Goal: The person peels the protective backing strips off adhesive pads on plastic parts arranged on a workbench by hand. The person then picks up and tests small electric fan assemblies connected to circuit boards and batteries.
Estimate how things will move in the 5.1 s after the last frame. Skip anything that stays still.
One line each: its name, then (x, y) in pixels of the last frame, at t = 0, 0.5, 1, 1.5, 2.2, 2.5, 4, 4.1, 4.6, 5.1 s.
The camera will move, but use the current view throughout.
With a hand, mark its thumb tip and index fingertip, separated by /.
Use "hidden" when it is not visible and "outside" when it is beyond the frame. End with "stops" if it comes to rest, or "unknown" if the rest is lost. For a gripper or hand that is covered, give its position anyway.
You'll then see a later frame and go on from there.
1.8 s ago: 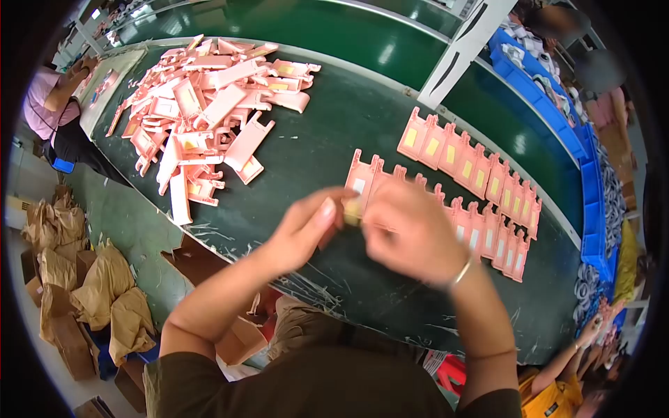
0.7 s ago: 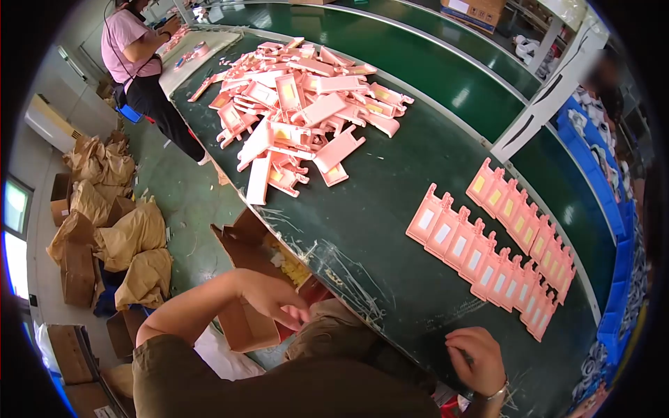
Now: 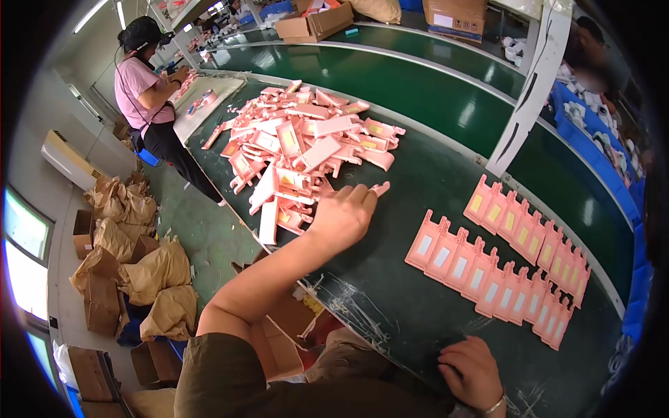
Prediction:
pink plastic part with adhesive pad: (370, 193) (383, 227) (399, 235) (419, 218) (406, 224) stops
pink plastic part with adhesive pad: (331, 204) (331, 204) (331, 204) (331, 204) (331, 204) (331, 204) (373, 202) (369, 199) (361, 214) (384, 222)
left hand: (364, 206)/(366, 201) (367, 250)/(398, 204) (391, 256)/(417, 206) (389, 246)/(415, 200) (387, 229)/(403, 239) (326, 231)/(339, 250) (354, 244)/(347, 243) (355, 241)/(348, 242) (362, 238)/(362, 236) (366, 235)/(393, 258)
right hand: (442, 369)/(443, 362) (433, 308)/(435, 302) (406, 241)/(408, 240) (396, 249)/(401, 245) (382, 270)/(381, 261) (351, 239)/(352, 235) (359, 228)/(362, 227) (359, 230)/(362, 229) (398, 201)/(403, 199) (399, 279)/(402, 275)

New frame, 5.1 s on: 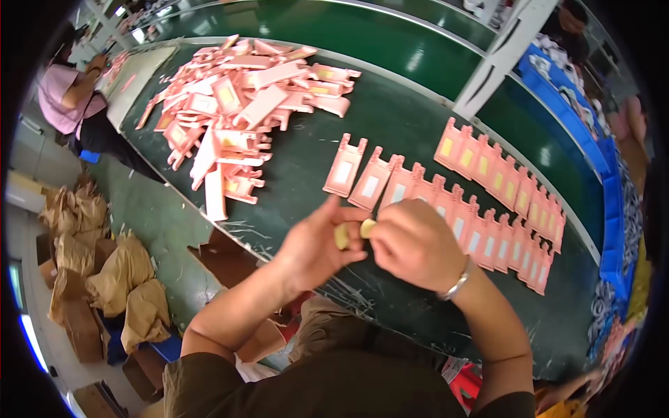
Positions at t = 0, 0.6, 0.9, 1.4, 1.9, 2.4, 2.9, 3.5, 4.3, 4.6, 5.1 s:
pink plastic part with adhesive pad: (331, 104) (331, 99) (330, 87) (344, 204) (308, 163) (319, 164) (352, 173) (370, 174) stops
pink plastic part with adhesive pad: (523, 199) (523, 199) (523, 199) (523, 199) (523, 199) (523, 199) (523, 199) (523, 199) (526, 220) (532, 211) (530, 210)
left hand: (331, 194)/(367, 217) (330, 112)/(333, 105) (325, 96)/(322, 97) (315, 232)/(308, 213) (316, 183)/(292, 173) (310, 167)/(293, 182) (348, 176)/(325, 185) (346, 163)/(340, 165) (528, 221)/(533, 219) (532, 198)/(533, 197) (546, 190)/(549, 184)
right hand: (380, 241)/(384, 237) (395, 250)/(394, 241) (404, 251)/(403, 244) (363, 220)/(355, 184) (329, 153)/(304, 142) (342, 221)/(341, 193) (363, 232)/(371, 198) (576, 224)/(578, 222) (563, 240)/(567, 226) (561, 236)/(566, 225) (557, 240)/(562, 231)

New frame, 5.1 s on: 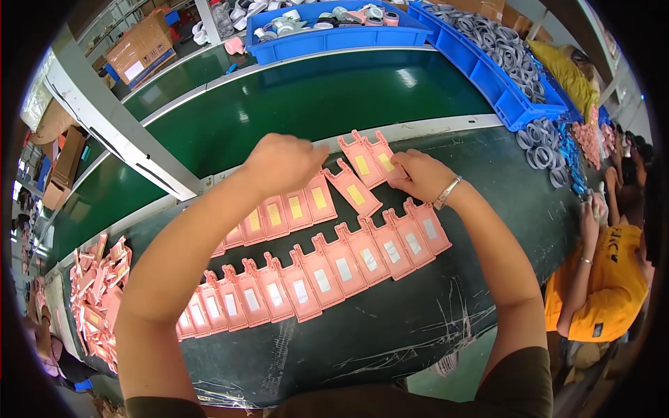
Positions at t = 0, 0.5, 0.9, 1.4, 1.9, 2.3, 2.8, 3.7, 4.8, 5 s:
pink plastic part with adhesive pad: (167, 317) (167, 317) (167, 317) (167, 317) (167, 317) (167, 317) (165, 324) (160, 302) (168, 326) (168, 326)
pink plastic part with adhesive pad: (354, 194) (354, 194) (360, 197) (354, 185) (341, 190) stops
pink plastic part with adhesive pad: (362, 164) (379, 184) (366, 183) stops
pink plastic part with adhesive pad: (385, 160) (394, 163) (394, 167) (390, 166) (385, 172) (384, 176) stops
left hand: (313, 166)/(314, 153) (363, 163)/(355, 161) (340, 200)/(340, 197) (329, 179)/(328, 179) (316, 173)/(322, 170) (175, 258)/(174, 253) (174, 346)/(152, 308) (169, 336)/(159, 300) (159, 365)/(169, 362) outside
right hand: (395, 183)/(396, 165) (407, 183)/(404, 168) (409, 185)/(406, 176) (403, 185)/(402, 176) (399, 189)/(395, 180) (396, 179)/(386, 163) (195, 327)/(192, 324) (172, 333)/(173, 328) (192, 401)/(181, 392) (208, 408)/(185, 401)

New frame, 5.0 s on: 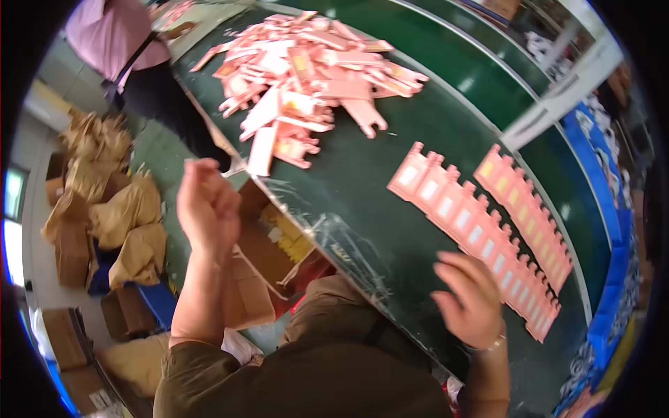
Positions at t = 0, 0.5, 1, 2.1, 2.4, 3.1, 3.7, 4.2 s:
pink plastic part with adhesive pad: (363, 113) (363, 113) (362, 112) (392, 161) (389, 162) (407, 149) (403, 156) (398, 162)
left hand: (191, 161)/(210, 166) (286, 219)/(284, 218) (302, 275)/(309, 266) (383, 141)/(387, 125) (386, 187)/(406, 133) (374, 175)/(416, 134) (404, 157)/(411, 112) (278, 252)/(284, 256)
right hand: (433, 291)/(438, 268) (457, 300)/(457, 295) (362, 134)/(383, 116) (431, 168)/(430, 166) (394, 181)/(402, 174) (388, 175)/(391, 175) (397, 148)/(400, 149) (364, 260)/(376, 239)

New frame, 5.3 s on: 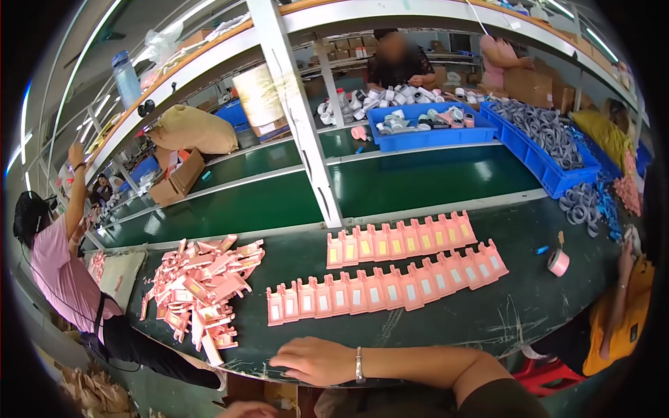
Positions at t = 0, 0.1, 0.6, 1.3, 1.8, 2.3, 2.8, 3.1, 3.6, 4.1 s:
pink fan assembly with circuit board and battery: (558, 262) (558, 262) (558, 262) (558, 262) (558, 262) (558, 262) (558, 262) (555, 260) (561, 257) (544, 302)
left hand: outside/(273, 410) (246, 371)/(253, 370) (330, 232)/(329, 231) (326, 230)/(326, 224) (353, 219)/(352, 214) (367, 215)/(367, 207) (409, 212)/(410, 196) (398, 252)/(399, 239) (429, 284)/(435, 271) (482, 295)/(485, 279)
right hand: (290, 375)/(274, 363) (287, 374)/(270, 361) (299, 330)/(297, 309) (309, 339)/(313, 319) (340, 329)/(339, 316) (360, 320)/(347, 297) (373, 349)/(366, 334) (544, 252)/(549, 245) (560, 252)/(564, 235) (570, 272)/(528, 266)

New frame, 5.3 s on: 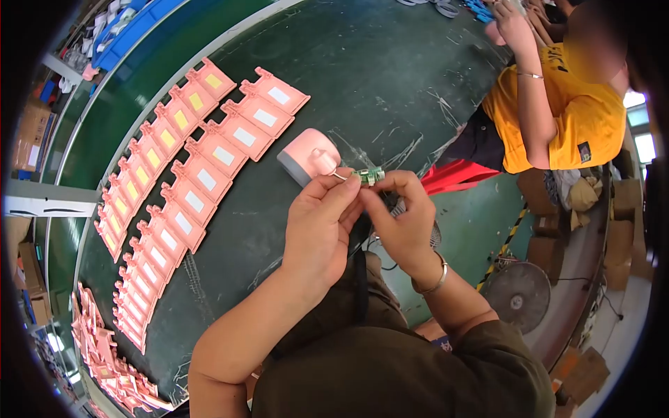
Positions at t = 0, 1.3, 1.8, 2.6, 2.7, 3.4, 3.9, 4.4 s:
pink fan assembly with circuit board and battery: (310, 159) (309, 182) (310, 164) (321, 187) (320, 188) (274, 196) (211, 153) (193, 217)
left hand: (349, 180)/(351, 173) (342, 177)/(342, 163) (344, 173)/(345, 165) (330, 216)/(308, 159) (328, 216)/(310, 159) (212, 272)/(195, 186) (239, 283)/(225, 261) (220, 317)/(201, 303)
right hand: (360, 196)/(377, 182) (365, 172)/(364, 168) (361, 177)/(364, 172) (386, 190)/(399, 171) (381, 185)/(394, 156) (302, 267)/(252, 142) (175, 244)/(184, 99) (162, 328)/(167, 157)

